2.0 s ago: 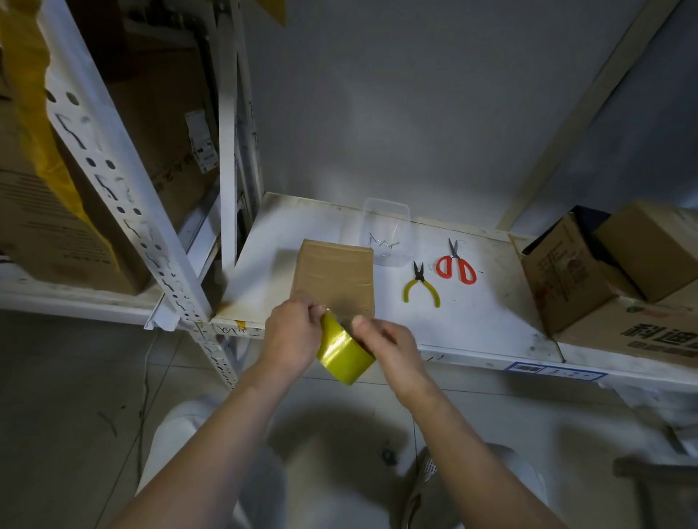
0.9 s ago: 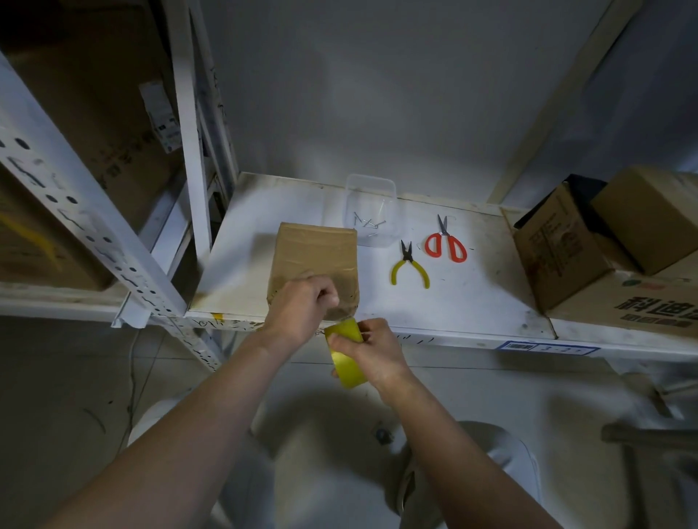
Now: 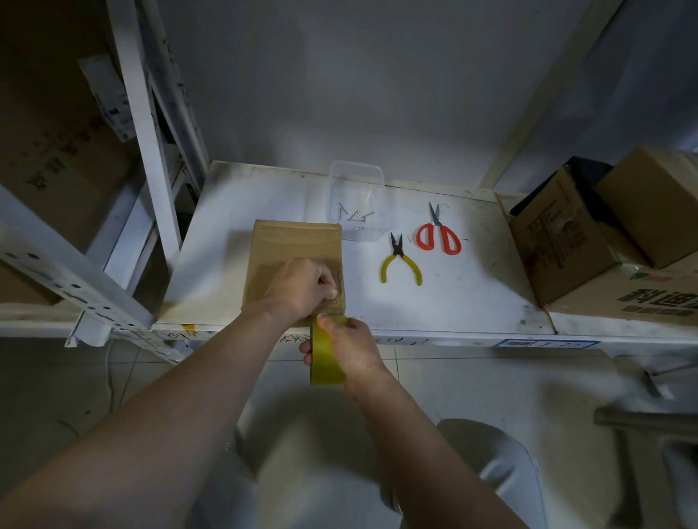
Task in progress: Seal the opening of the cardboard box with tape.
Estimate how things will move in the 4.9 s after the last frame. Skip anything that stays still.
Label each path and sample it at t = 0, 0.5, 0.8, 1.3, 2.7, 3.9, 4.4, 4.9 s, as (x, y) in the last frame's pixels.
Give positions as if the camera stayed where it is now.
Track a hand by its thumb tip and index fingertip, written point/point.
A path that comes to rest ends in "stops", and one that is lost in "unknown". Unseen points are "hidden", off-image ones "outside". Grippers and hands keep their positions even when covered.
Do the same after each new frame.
red-handled scissors: (436, 231) (436, 231) (436, 231) (436, 231) (436, 231) (423, 251) (424, 266) (353, 267)
left hand: (332, 289)/(335, 290) (334, 288)/(335, 286) (333, 291)/(324, 281) (301, 318)/(337, 291) (327, 320)/(334, 304) (320, 287)/(324, 281) (313, 301)/(308, 319) (340, 334)/(332, 332)
right hand: (317, 315)/(316, 324) (316, 313)/(314, 323) (317, 316)/(314, 325) (334, 315)/(324, 324) (335, 306)/(333, 301) (425, 248)/(437, 257) (418, 271)/(433, 275) (336, 283)/(354, 261)

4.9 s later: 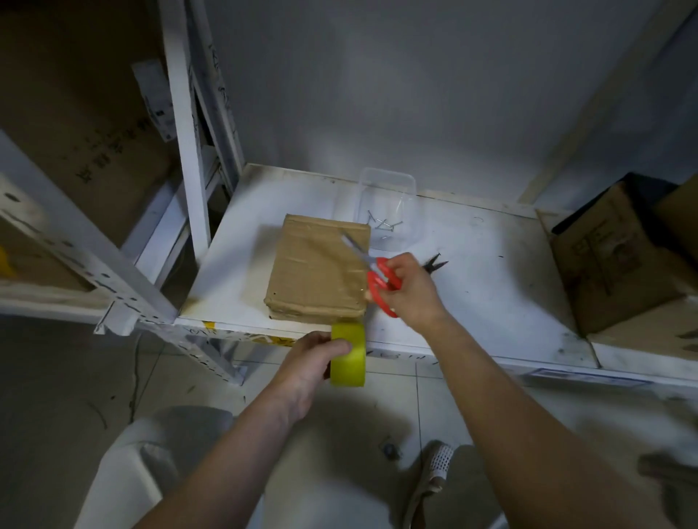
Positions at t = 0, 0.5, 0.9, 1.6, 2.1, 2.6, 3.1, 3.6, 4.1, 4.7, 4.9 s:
yellow tape roll: (348, 354) (344, 392) (341, 379) (340, 379) (329, 384) (326, 385) (327, 387) (325, 387) (324, 387) (322, 388) (310, 387)
red-handled scissors: (377, 277) (345, 286) (344, 285) (375, 278) (408, 353) (392, 354) (378, 355) (373, 352) (371, 355) (370, 351) (373, 349)
left hand: (358, 347)/(350, 344) (345, 351)/(347, 367) (345, 351)/(344, 337) (350, 351)/(344, 335) (346, 343)/(340, 348) (342, 350)/(337, 341) (343, 351)/(339, 348) (344, 353)/(339, 348) (341, 352)/(335, 350) (337, 347)/(331, 345) (331, 356)/(325, 350)
right hand: (358, 292)/(378, 271) (339, 306)/(362, 276) (331, 319)/(363, 273) (359, 297)/(382, 276) (409, 366)/(414, 368) (388, 368)/(395, 364) (375, 366)/(381, 365) (370, 363)/(376, 362) (368, 367)/(372, 365) (369, 368)/(373, 354) (369, 369)/(377, 350)

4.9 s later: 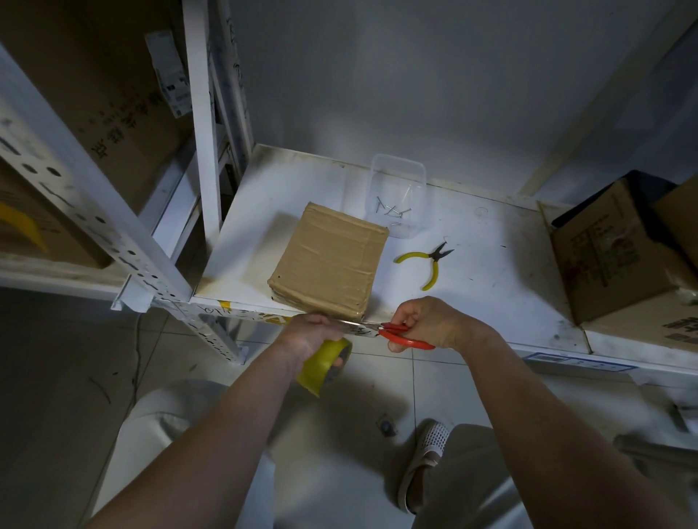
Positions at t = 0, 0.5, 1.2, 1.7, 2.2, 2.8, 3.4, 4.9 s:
yellow tape roll: (324, 365) (318, 379) (308, 375) (293, 342) (318, 357) (314, 371) (314, 360) (318, 353)
small cardboard box: (328, 261) (328, 261) (327, 260) (330, 260) (346, 261) stops
red-handled scissors: (387, 330) (428, 312) (414, 301) stops
left hand: (345, 336)/(340, 330) (337, 351)/(333, 349) (321, 341)/(318, 343) (301, 319)/(302, 319) (322, 330)/(322, 328) (314, 333)/(319, 325) (325, 336)/(325, 346) (324, 322)/(323, 315)
right hand: (382, 349)/(388, 332) (420, 319)/(445, 312) (329, 314)/(349, 283) (372, 316)/(350, 273) (391, 311)/(380, 280) (314, 332)/(316, 328) (321, 307)/(327, 310) (321, 271)/(333, 275)

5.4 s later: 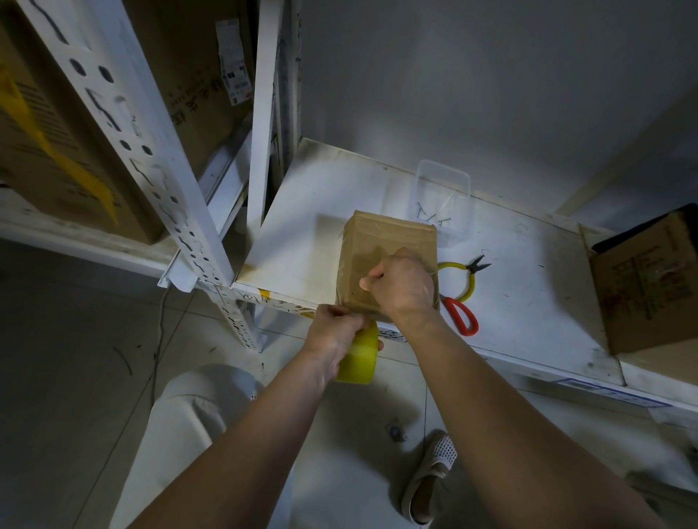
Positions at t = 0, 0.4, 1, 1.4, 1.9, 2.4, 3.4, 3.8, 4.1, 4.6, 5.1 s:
red-handled scissors: (454, 310) (454, 310) (454, 310) (454, 310) (454, 310) (454, 310) (454, 310) (454, 310) (446, 315) (445, 315) (442, 356)
left hand: (369, 326)/(356, 313) (367, 327)/(354, 311) (373, 348)/(354, 316) (373, 338)/(348, 321) (361, 341)/(337, 305) (362, 332)/(339, 300) (362, 339)/(355, 327) (362, 336)/(342, 313) (364, 333)/(346, 313) (351, 329)/(345, 321) (350, 328)/(350, 327)
right hand: (361, 276)/(368, 280) (357, 270)/(376, 259) (363, 312)/(358, 267) (365, 309)/(357, 267) (348, 306)/(359, 266) (336, 304)/(365, 279) (362, 309)/(367, 269) (356, 308)/(365, 270) (453, 321)/(467, 309) (438, 314)/(466, 319) (421, 362)/(426, 351)

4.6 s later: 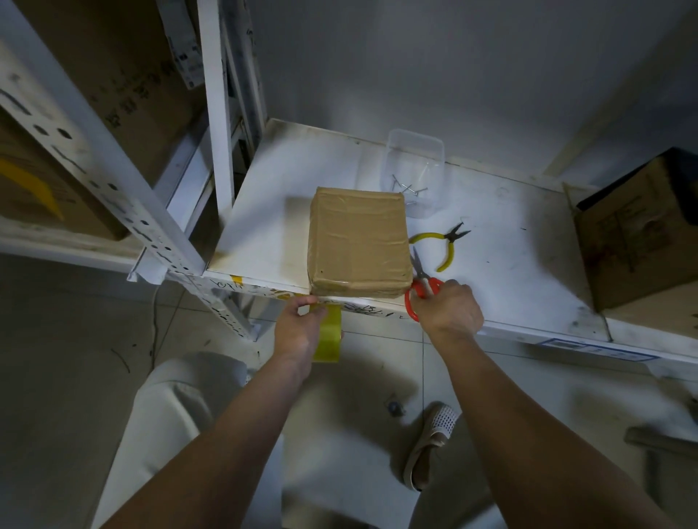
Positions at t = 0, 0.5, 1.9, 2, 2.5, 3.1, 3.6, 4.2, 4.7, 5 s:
yellow tape roll: (327, 333) (322, 336) (311, 339) (308, 336) (303, 345) (308, 338) (312, 326) (296, 319) (273, 276) (281, 314)
small cardboard box: (359, 242) (359, 242) (359, 242) (359, 242) (359, 242) (359, 242) (341, 234) (337, 233) (343, 234) (344, 240)
red-handled scissors: (421, 286) (409, 325) (356, 311) (356, 309) (409, 324) (413, 290) (420, 289) stops
left hand: (324, 307)/(318, 299) (323, 307)/(320, 305) (323, 303)/(312, 300) (320, 300)/(309, 297) (312, 311)/(311, 307) (305, 299)/(307, 302) (312, 293)/(313, 302) (287, 279)/(292, 279) (285, 241)/(292, 248) (293, 274)/(296, 276)
right hand: (414, 285)/(444, 289) (391, 333)/(397, 321) (357, 323)/(367, 320) (357, 319)/(364, 315) (397, 345)/(415, 325) (430, 276)/(444, 257) (324, 284)/(347, 255) (333, 266)/(353, 266) (341, 282)/(354, 242) (383, 279)/(359, 242)

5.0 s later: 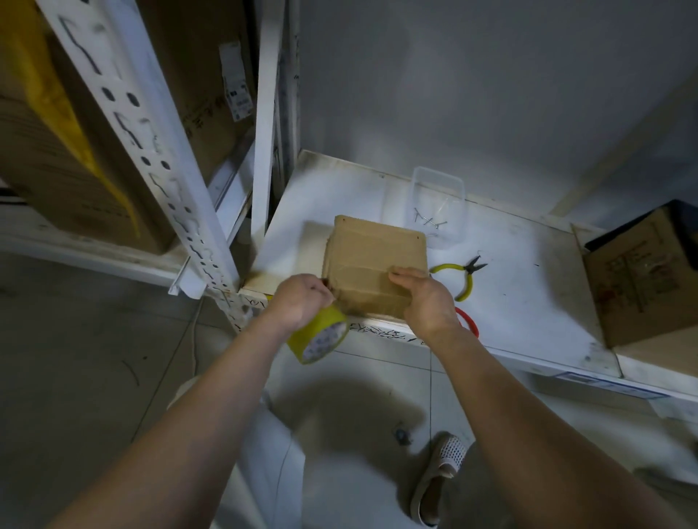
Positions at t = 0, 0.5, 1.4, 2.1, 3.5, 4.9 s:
yellow tape roll: (318, 334) (333, 354) (346, 359) (365, 338) (358, 363) (350, 360)
red-handled scissors: (465, 321) (465, 321) (465, 321) (465, 321) (465, 321) (472, 295)
left hand: (331, 296)/(334, 299) (341, 313)/(345, 312) (357, 326)/(360, 333) (358, 295)/(374, 309) (362, 326)/(357, 339) (355, 332)/(336, 323)
right hand: (411, 306)/(389, 270) (338, 328)/(343, 323) (359, 288)/(363, 295) (348, 272)/(359, 279) (337, 306)/(351, 265) (447, 309)/(466, 302)

